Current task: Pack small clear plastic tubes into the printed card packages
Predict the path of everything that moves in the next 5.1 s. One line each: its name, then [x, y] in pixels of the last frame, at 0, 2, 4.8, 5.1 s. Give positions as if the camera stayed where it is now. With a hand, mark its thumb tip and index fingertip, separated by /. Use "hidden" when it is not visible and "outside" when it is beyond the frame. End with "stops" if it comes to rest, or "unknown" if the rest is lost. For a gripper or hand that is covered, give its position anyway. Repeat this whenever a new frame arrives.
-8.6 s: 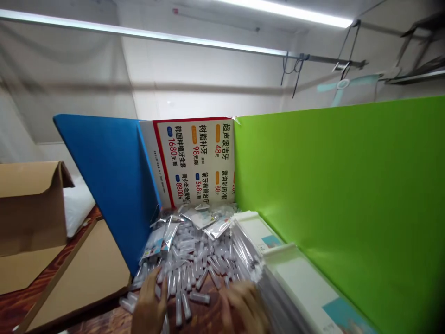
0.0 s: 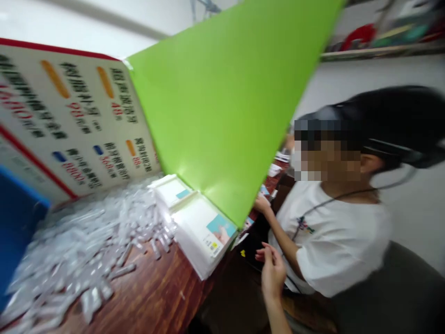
right hand: [270, 244]/[269, 240] [235, 206]/[237, 202] outside [120, 286]/[111, 286]

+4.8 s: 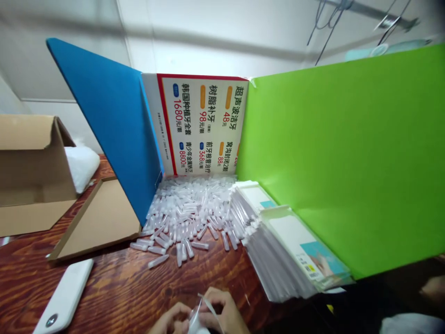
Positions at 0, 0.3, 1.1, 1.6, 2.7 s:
printed card package in clear sleeve: [199, 323] [182, 327] outside outside outside
small clear plastic tube: hidden [198, 243] [214, 308] hidden hidden
right hand: [196, 323]/[200, 318] [202, 253]/[196, 249] [220, 300]/[213, 296] outside outside

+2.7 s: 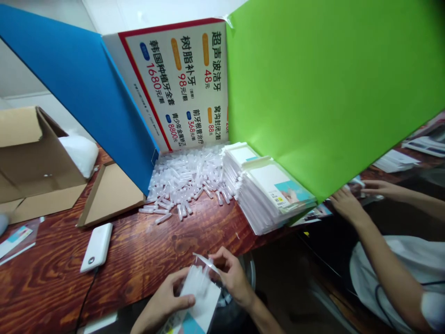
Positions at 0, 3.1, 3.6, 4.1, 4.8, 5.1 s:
printed card package in clear sleeve: hidden [269, 187] [201, 211] [196, 233] [189, 262] [192, 263]
small clear plastic tube: hidden hidden hidden [222, 207] [210, 219] [207, 240]
left hand: [195, 300]/[204, 270] [256, 178]/[253, 193] [193, 206]/[196, 210] unknown

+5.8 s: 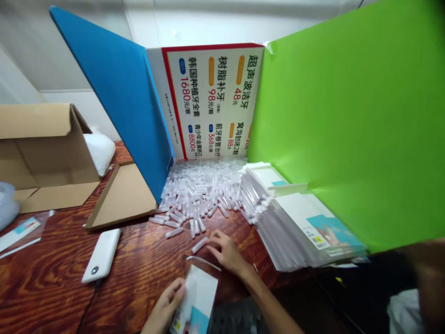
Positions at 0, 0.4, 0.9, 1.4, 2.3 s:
printed card package in clear sleeve: [195, 300] [185, 307] [202, 329] [199, 317] outside
small clear plastic tube: [200, 245] [193, 262] hidden hidden hidden
left hand: [186, 285]/[191, 293] [183, 311]/[187, 286] [201, 333]/[203, 302] [201, 326]/[196, 291] outside/[216, 314]
right hand: [206, 250]/[201, 249] [202, 259]/[195, 258] [222, 293]/[221, 293] [240, 323]/[234, 319] [232, 300]/[238, 277]

